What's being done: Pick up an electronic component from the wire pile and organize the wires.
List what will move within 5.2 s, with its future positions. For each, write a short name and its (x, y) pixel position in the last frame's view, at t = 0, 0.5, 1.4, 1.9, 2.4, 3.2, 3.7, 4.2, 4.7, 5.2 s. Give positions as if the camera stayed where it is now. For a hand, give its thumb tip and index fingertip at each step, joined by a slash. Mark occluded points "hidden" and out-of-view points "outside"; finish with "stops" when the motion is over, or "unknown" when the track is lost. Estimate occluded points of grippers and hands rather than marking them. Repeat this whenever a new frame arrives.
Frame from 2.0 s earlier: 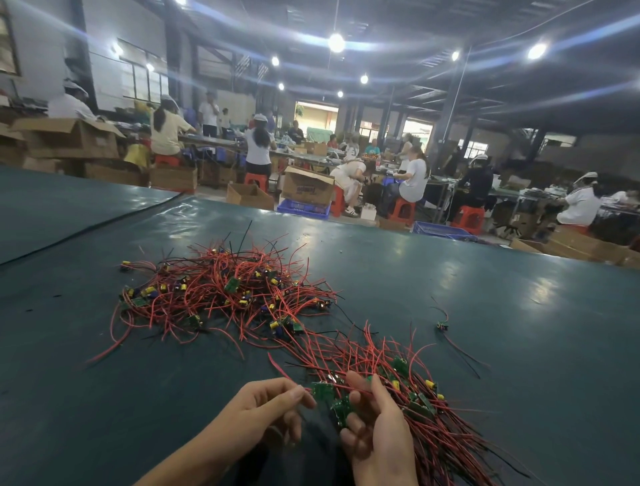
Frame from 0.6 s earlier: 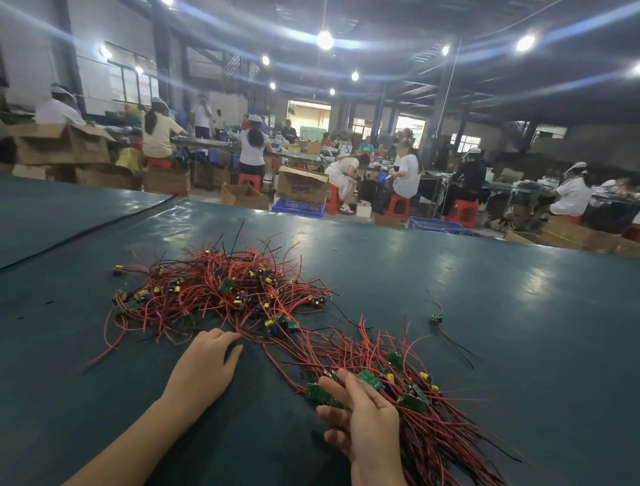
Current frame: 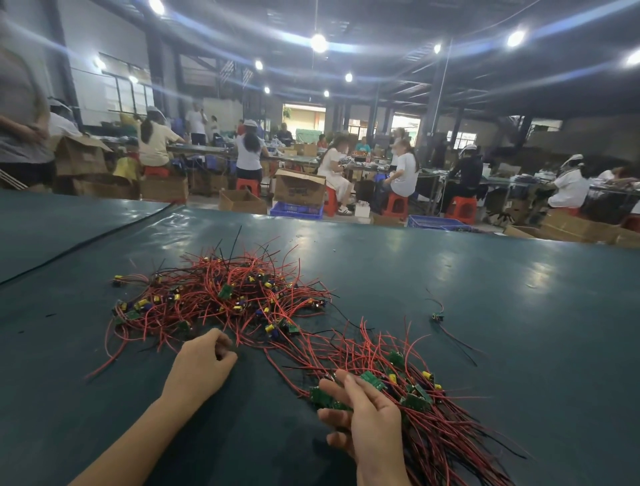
small circuit board with yellow part and red wires: hidden (255, 397) (265, 372) (260, 359) (278, 378) (298, 401) (286, 408) (296, 409) (287, 402) (241, 366)
left hand: (230, 351)/(233, 348) (301, 443)/(305, 441) (261, 372)/(269, 366) (251, 373)/(263, 357) (270, 390)/(277, 374) (308, 398)/(304, 434) (295, 412)/(278, 438) (303, 406)/(290, 441) (296, 394)/(278, 430) (247, 348)/(256, 382)
right hand: (339, 374)/(330, 370) (300, 387)/(297, 382) (310, 379)/(289, 372) (362, 364)/(364, 337) (287, 383)/(274, 393) (300, 383)/(286, 396) (354, 365)/(338, 367) (295, 386)/(288, 407) (361, 360)/(350, 363) (361, 359)/(323, 373)

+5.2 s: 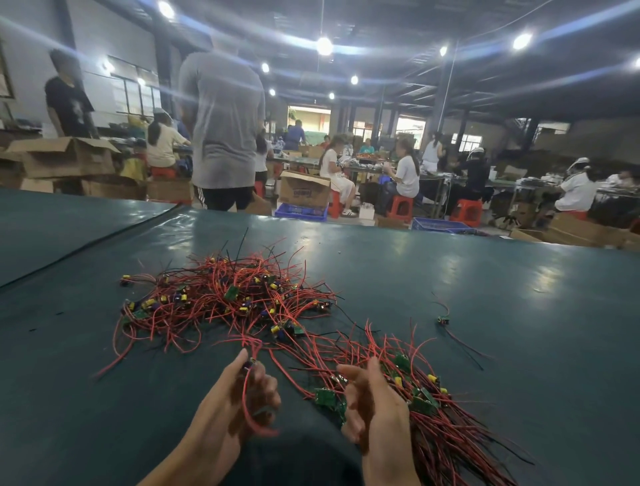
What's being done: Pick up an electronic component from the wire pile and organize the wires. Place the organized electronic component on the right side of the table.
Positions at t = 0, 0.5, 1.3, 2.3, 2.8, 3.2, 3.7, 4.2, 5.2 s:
small circuit board with yellow part and red wires: (248, 367) (291, 406) (295, 407) (297, 398) (369, 369) (360, 385) (356, 388) hidden hidden
left hand: (254, 349)/(263, 383) (291, 387)/(295, 438) (310, 398)/(293, 448) (289, 391)/(293, 436) (276, 400)/(277, 360) (248, 379)/(235, 344) (265, 355)/(261, 335) (244, 350)/(251, 339) (301, 428)/(306, 383)
right hand: (368, 362)/(329, 375) (298, 393)/(287, 414) (320, 377)/(304, 388) (285, 401)/(288, 417) (364, 370)/(356, 370) (347, 380)/(354, 355) (340, 383)/(342, 361) (322, 386)/(323, 365) (302, 395)/(296, 384)

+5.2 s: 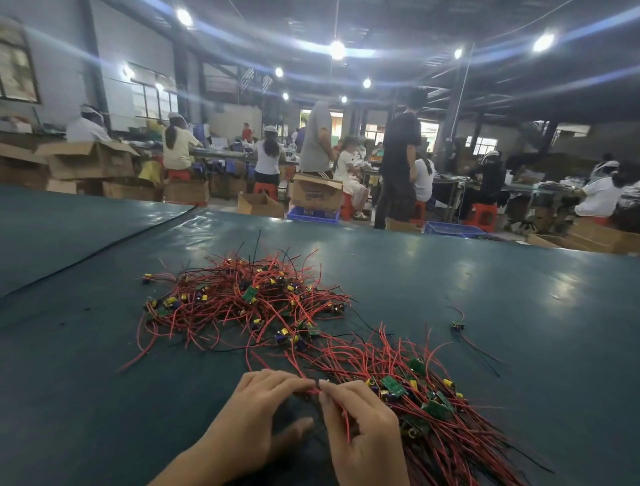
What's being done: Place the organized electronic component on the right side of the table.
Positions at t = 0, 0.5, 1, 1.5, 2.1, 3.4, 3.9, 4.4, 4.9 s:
small circuit board with yellow part and red wires: hidden (300, 371) (303, 376) (301, 379) (294, 333) (330, 362) (331, 364) (316, 347) (354, 368)
small circuit board with blue and yellow parts and red wires: hidden (275, 376) (279, 377) hidden hidden hidden hidden (310, 391) (310, 391)
left hand: (318, 425)/(323, 382) (289, 380)/(292, 371) (291, 384)/(299, 369) (282, 382)/(287, 374) (279, 338)/(287, 335) (309, 396)/(318, 388) (319, 381)/(322, 383) (295, 362)/(307, 353) (313, 380)/(303, 376)
right hand: (320, 393)/(314, 382) (333, 387)/(326, 377) (330, 391)/(323, 375) (333, 390)/(326, 368) (288, 391)/(288, 387) (318, 396)/(317, 378) (334, 384)/(331, 367) (327, 369)/(313, 374) (340, 376)/(323, 371)

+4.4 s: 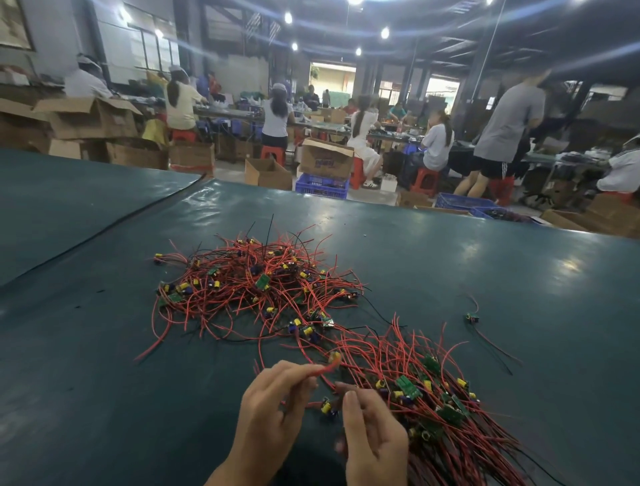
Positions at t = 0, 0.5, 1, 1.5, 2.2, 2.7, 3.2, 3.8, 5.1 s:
small circuit board with yellow part and red wires: (335, 358) (372, 377) (349, 387) (347, 400) (325, 392) (331, 393) (320, 388) (313, 372) (335, 396)
left hand: (313, 374)/(325, 363) (330, 388)/(321, 386) (322, 372)/(338, 378) (321, 380)/(324, 390) (329, 386)/(325, 429) (337, 389)/(334, 423) (327, 375)/(327, 408) (328, 385)/(325, 375) (344, 399)/(348, 412)
right hand: (346, 383)/(331, 387) (357, 387)/(340, 377) (333, 402)/(322, 404) (353, 385)/(335, 382) (386, 374)/(367, 372) (332, 389)/(321, 390) (385, 376)/(370, 369) (387, 382)/(375, 368) (338, 387)/(327, 406)

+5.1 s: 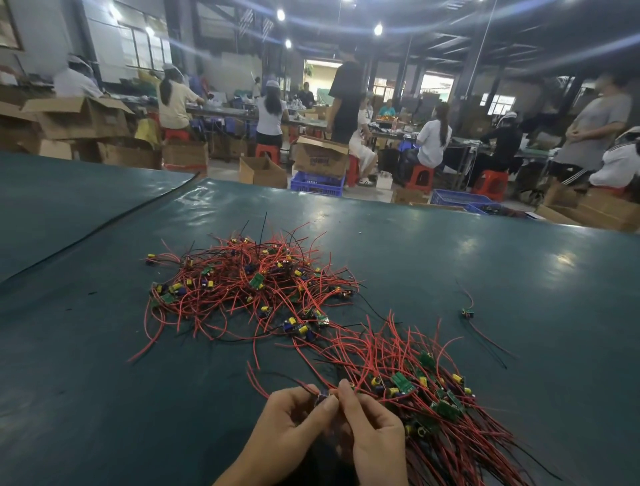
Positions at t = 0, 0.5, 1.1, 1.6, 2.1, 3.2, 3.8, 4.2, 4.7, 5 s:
small circuit board with yellow part and red wires: (330, 395) (326, 393) (322, 385) (330, 392) (415, 387) hidden hidden hidden hidden hidden
small circuit board with blue and yellow parts and red wires: (325, 407) (325, 407) (325, 407) (325, 407) (325, 407) (321, 398) (293, 357) (313, 373) (334, 399) (325, 392)
left hand: (339, 398)/(343, 411) (320, 379)/(323, 425) (318, 373)/(325, 417) (320, 384)/(323, 419) (343, 416)/(345, 386) (321, 403)/(328, 388) (292, 366)/(298, 347) (307, 375)/(314, 362) (336, 398)/(340, 399) (323, 391)/(323, 394)
right hand: (334, 386)/(322, 405) (336, 387)/(323, 384) (353, 381)/(341, 375) (399, 370)/(385, 362) (434, 377)/(404, 375) (331, 398)/(348, 353) (338, 390)/(334, 394) (315, 397)/(313, 380) (341, 383)/(327, 385) (394, 368)/(379, 363)

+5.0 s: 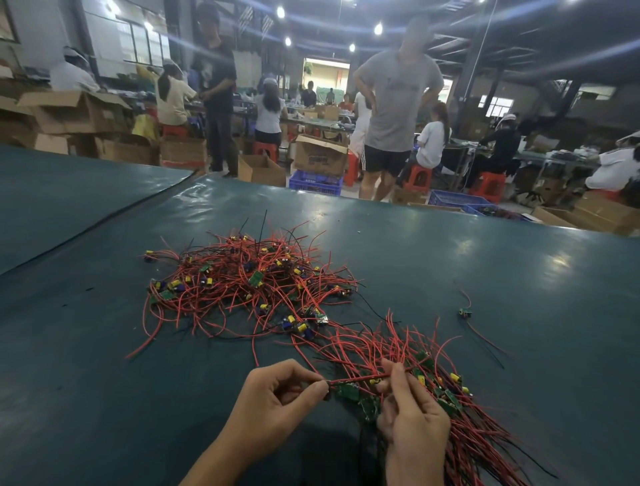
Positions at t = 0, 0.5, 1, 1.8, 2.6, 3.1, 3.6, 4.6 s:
small circuit board with blue and yellow parts and red wires: (326, 389) (330, 395) (329, 394) (323, 386) (323, 394) (331, 393) (319, 400) hidden
left hand: (323, 388)/(323, 392) (333, 396)/(332, 389) (340, 405)/(345, 385) (322, 389)/(324, 384) (324, 380)/(313, 422) (333, 387)/(322, 425) (323, 383)/(312, 421) (279, 328)/(256, 294)
right hand: (393, 366)/(379, 361) (339, 377)/(325, 378) (383, 374)/(375, 353) (353, 385)/(342, 367) (406, 367)/(392, 361) (337, 379)/(325, 381) (337, 379)/(331, 419) (407, 374)/(374, 366)

